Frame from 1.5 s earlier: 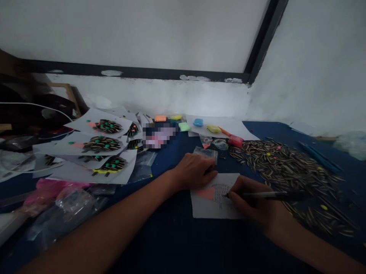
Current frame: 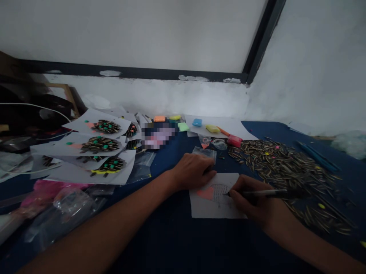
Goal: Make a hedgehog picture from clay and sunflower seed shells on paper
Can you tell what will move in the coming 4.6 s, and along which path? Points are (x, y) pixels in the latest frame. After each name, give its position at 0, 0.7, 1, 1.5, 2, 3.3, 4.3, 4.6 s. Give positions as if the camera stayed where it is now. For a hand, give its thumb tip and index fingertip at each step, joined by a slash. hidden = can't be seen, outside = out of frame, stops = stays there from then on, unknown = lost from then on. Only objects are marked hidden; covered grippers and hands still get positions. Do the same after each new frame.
black pen: (265, 193) (269, 191) (268, 191) (268, 191) (268, 192) (270, 189) (273, 186) (272, 186)
right hand: (228, 193)/(236, 201) (232, 189)/(241, 199) (231, 190)/(239, 200) (230, 191)/(239, 200) (230, 192)/(240, 202) (233, 188)/(240, 198) (236, 185)/(245, 196) (234, 184)/(242, 195)

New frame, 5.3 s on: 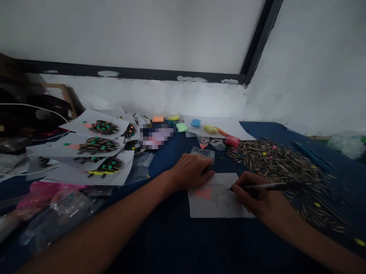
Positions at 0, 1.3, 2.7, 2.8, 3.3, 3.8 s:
right hand: (231, 185)/(240, 196) (239, 185)/(248, 196) (234, 187)/(242, 199) (234, 187)/(242, 199) (235, 188)/(244, 200) (233, 188)/(240, 199)

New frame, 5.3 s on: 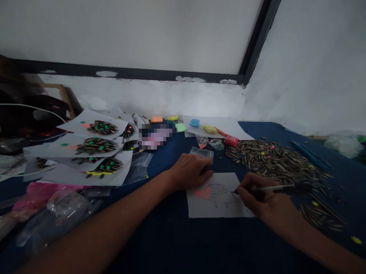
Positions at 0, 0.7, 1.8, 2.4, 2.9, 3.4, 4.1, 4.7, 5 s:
black pen: (273, 188) (271, 189) (271, 189) (271, 189) (269, 195) (268, 194) (268, 194) (271, 193) (271, 192)
right hand: (236, 188)/(246, 198) (235, 189)/(244, 199) (234, 190)/(245, 200) (234, 190)/(243, 199) (231, 191)/(240, 202) (231, 191)/(238, 202) (231, 191)/(236, 201) (232, 191)/(240, 201) (232, 191)/(242, 201)

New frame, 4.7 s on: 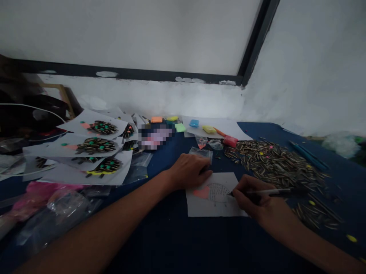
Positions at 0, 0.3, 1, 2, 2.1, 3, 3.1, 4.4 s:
right hand: (231, 190)/(239, 200) (231, 190)/(240, 200) (231, 192)/(240, 201) (232, 190)/(243, 200) (232, 191)/(243, 201) (238, 189)/(247, 200) stops

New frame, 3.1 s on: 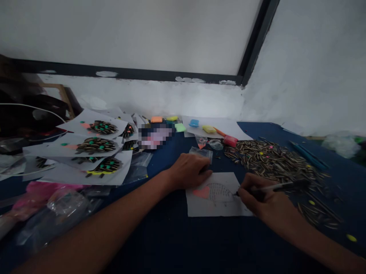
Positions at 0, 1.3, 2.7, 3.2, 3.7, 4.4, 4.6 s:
black pen: (273, 187) (273, 187) (258, 198) stops
right hand: (238, 189)/(247, 199) (237, 189)/(248, 200) (223, 194)/(230, 203) (222, 195)/(229, 204) (222, 197)/(230, 206) (225, 194)/(231, 203) (225, 194)/(230, 202)

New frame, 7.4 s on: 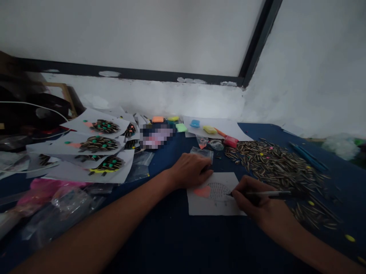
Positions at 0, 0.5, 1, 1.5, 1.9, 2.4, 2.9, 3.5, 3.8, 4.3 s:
black pen: (268, 193) (265, 194) (265, 195) (268, 192) (269, 191) (268, 192) (268, 193) (272, 199) (262, 202) (260, 201)
right hand: (230, 190)/(241, 201) (230, 191)/(238, 202) (229, 192)/(237, 202) (231, 191)/(240, 201) (231, 191)/(242, 201) (230, 192)/(242, 201) (231, 192)/(242, 202) (231, 193)/(240, 204) (225, 196)/(232, 207) (224, 196)/(228, 206)

